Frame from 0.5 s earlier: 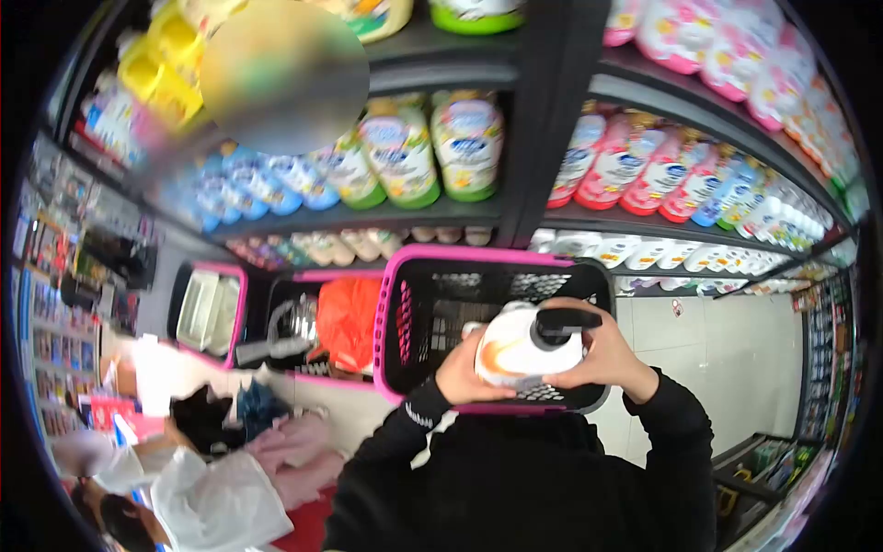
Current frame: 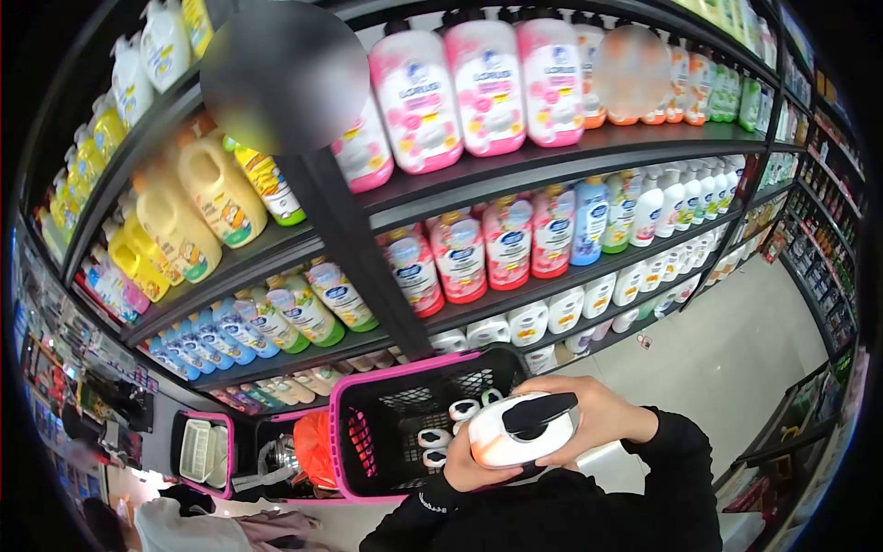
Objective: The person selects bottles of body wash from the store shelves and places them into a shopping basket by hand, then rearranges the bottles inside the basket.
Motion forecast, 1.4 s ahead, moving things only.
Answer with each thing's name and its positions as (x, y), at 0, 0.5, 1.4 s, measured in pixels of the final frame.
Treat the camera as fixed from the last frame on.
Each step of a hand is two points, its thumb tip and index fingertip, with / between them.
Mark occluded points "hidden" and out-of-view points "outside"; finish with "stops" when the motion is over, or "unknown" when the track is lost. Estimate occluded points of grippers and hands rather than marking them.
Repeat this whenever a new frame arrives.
white and orange Lorusi pump bottle: (521, 431) (689, 371) (658, 214)
left hand: (522, 470)/(499, 409) (679, 421)/(664, 375) (675, 252)/(643, 206)
right hand: (544, 461)/(521, 394) (729, 401)/(719, 303) (683, 249)/(668, 211)

